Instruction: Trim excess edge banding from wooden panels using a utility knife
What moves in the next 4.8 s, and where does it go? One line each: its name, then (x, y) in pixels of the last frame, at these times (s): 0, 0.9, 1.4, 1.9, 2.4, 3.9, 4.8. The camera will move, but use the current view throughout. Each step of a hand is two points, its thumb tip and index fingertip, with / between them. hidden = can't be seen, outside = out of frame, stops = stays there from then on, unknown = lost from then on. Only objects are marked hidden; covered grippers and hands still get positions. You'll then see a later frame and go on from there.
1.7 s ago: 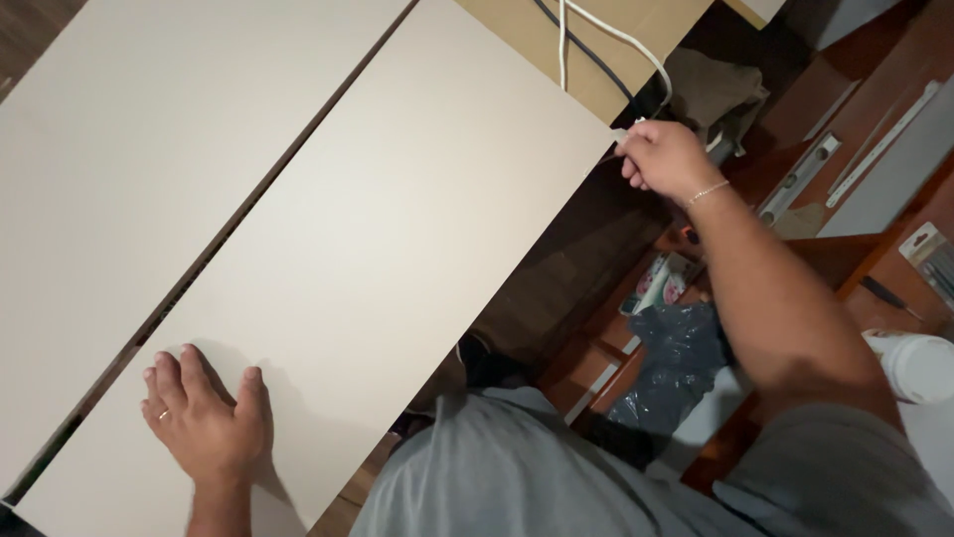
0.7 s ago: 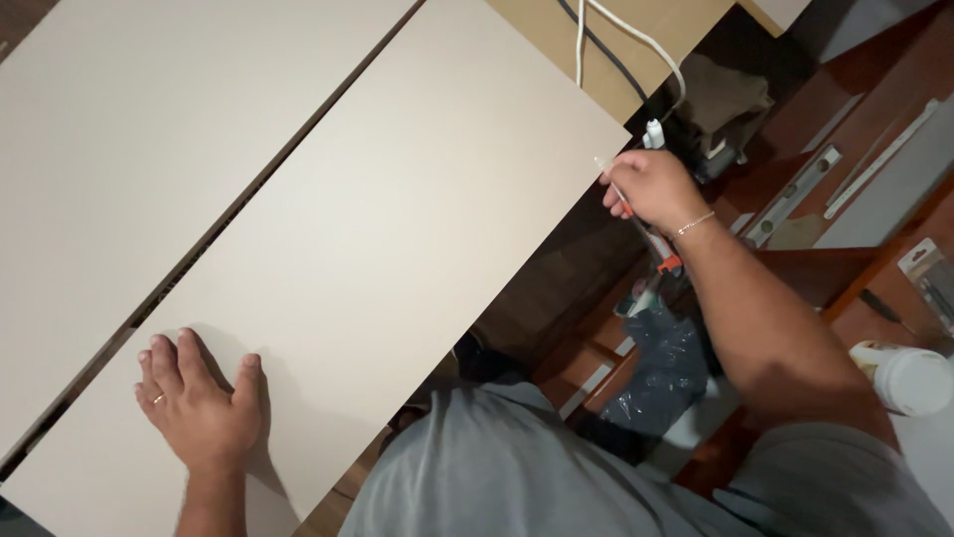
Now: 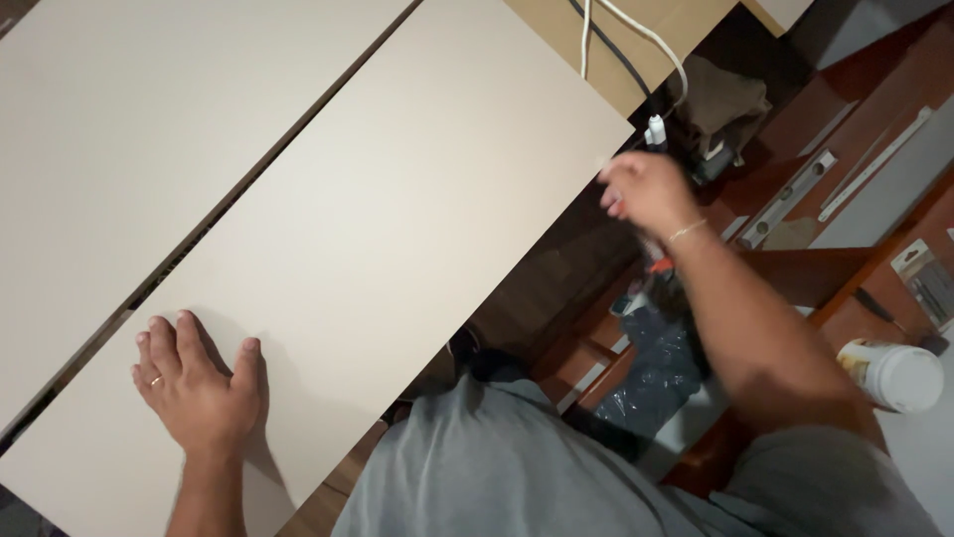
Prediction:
orange and black utility knife: (635, 222) (635, 228) (620, 244) (595, 276) (593, 279) (529, 347) (517, 357)
right hand: (616, 175)/(599, 183) (602, 182)/(594, 195) (596, 197)/(581, 203) (566, 226)/(555, 235) (563, 229)/(553, 237) (492, 299)/(485, 306) (490, 306)/(485, 307)

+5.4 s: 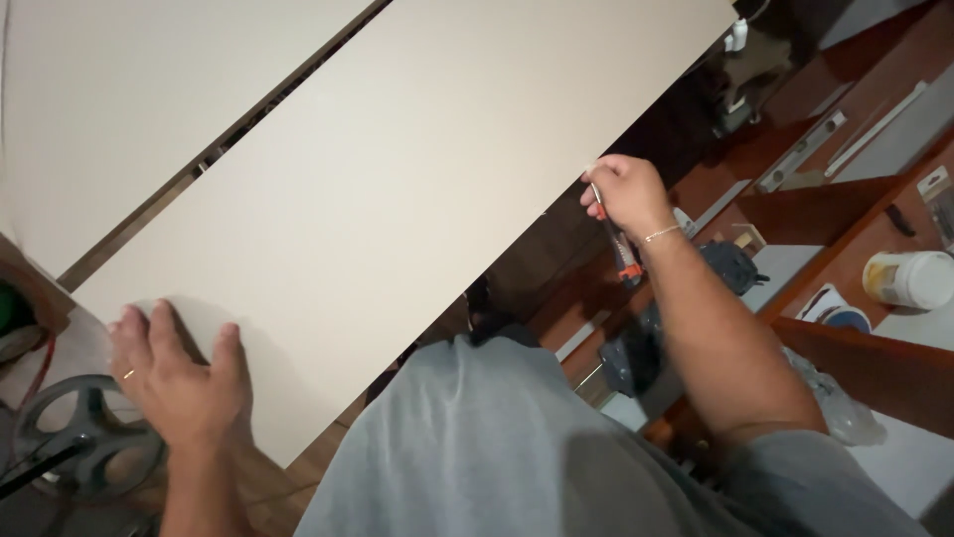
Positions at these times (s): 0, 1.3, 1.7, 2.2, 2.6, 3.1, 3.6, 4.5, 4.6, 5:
orange and black utility knife: (613, 228) (544, 301) (579, 267) (512, 337) (513, 323) (569, 275) (476, 365) (398, 438) (394, 442) (417, 414)
left hand: (229, 329)/(158, 304) (183, 343)/(195, 340) (187, 335)/(195, 340) (188, 339)/(197, 346) (179, 338)/(185, 343) (180, 333)/(186, 338) (185, 336)/(194, 336) (211, 340)/(215, 337) (209, 340)/(213, 340) (202, 343)/(209, 350)
right hand: (595, 175)/(584, 184) (516, 252)/(503, 259) (556, 210)/(550, 213) (486, 283)/(476, 288) (490, 277)/(481, 281) (546, 215)/(535, 220) (453, 311)/(445, 316) (373, 384)/(365, 385) (363, 388)/(359, 392) (395, 360)/(386, 361)

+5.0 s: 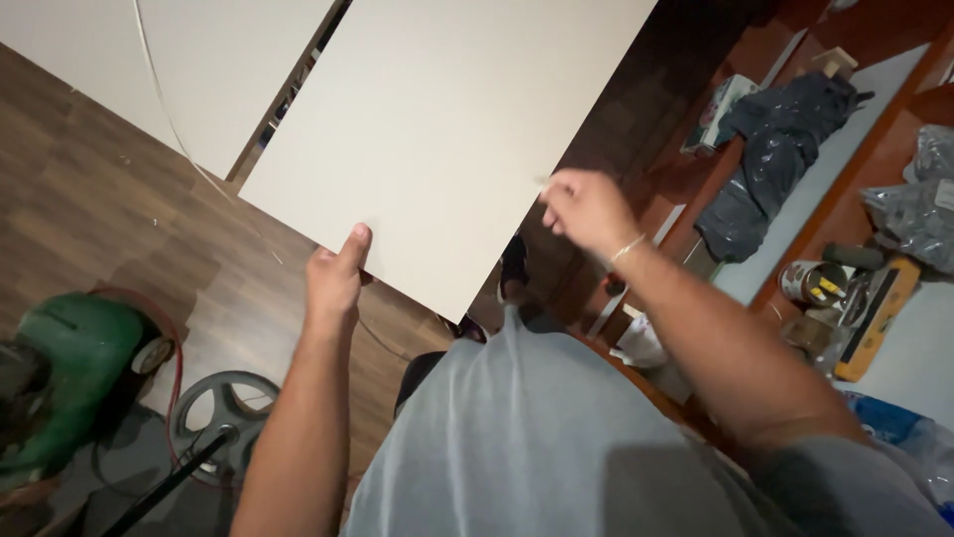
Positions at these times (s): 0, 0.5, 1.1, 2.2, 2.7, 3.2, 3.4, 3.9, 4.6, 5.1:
orange and black utility knife: (583, 240) (566, 270) (550, 294) (521, 343) (523, 361) (560, 323) (541, 331) (588, 289) (571, 275) (521, 346)
left hand: (366, 224)/(367, 241) (366, 223)/(366, 241) (364, 227)/(363, 244) (365, 225)/(367, 243) (365, 227)/(369, 248) (475, 355)/(467, 335) (491, 319)/(483, 314) (393, 285)/(363, 272) (402, 261)/(405, 271) (406, 261)/(405, 280)
right hand: (551, 191)/(539, 200) (531, 223)/(523, 233) (517, 247)/(507, 256) (482, 304)/(481, 321) (472, 358)/(485, 369) (521, 311)/(519, 315) (489, 334)/(492, 327) (563, 235)/(553, 246) (527, 228)/(523, 240) (473, 319)/(475, 332)

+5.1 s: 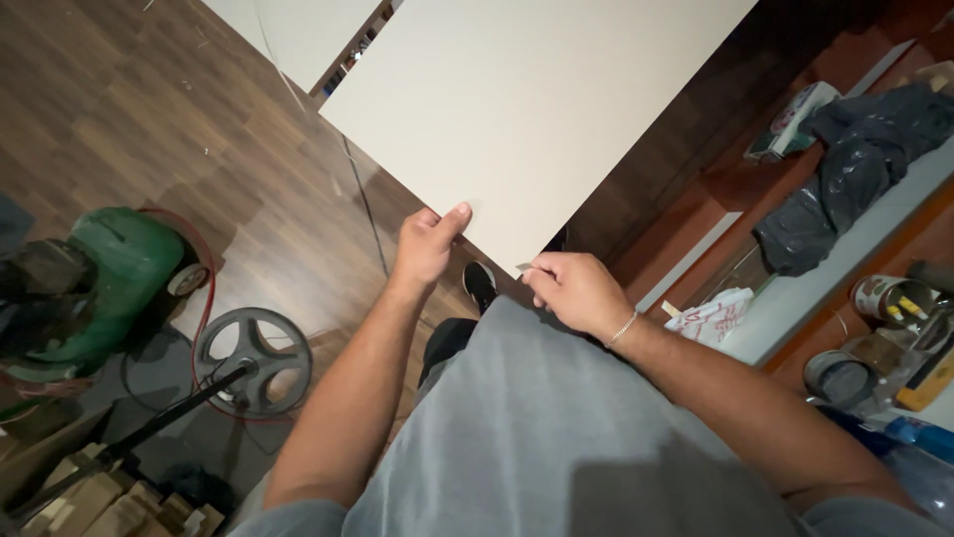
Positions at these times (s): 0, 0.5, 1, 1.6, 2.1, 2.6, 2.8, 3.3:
orange and black utility knife: (574, 310) (568, 314) (565, 324) (596, 293) (620, 259) (650, 238) (649, 233) (698, 143)
long thin strip of edge banding: (261, 24) (261, 24) outside outside outside outside outside hidden
left hand: (465, 209)/(460, 230) (463, 209)/(460, 231) (458, 206)/(451, 232) (300, 130)/(321, 153) (298, 83)/(305, 84) outside outside (503, 102)/(459, 42)
right hand: (529, 275)/(528, 289) (526, 280)/(527, 293) (513, 311)/(514, 317) (550, 257)/(549, 275) (571, 223)/(587, 254) (619, 194)/(608, 215) (617, 189)/(608, 215) (693, 59)/(672, 80)

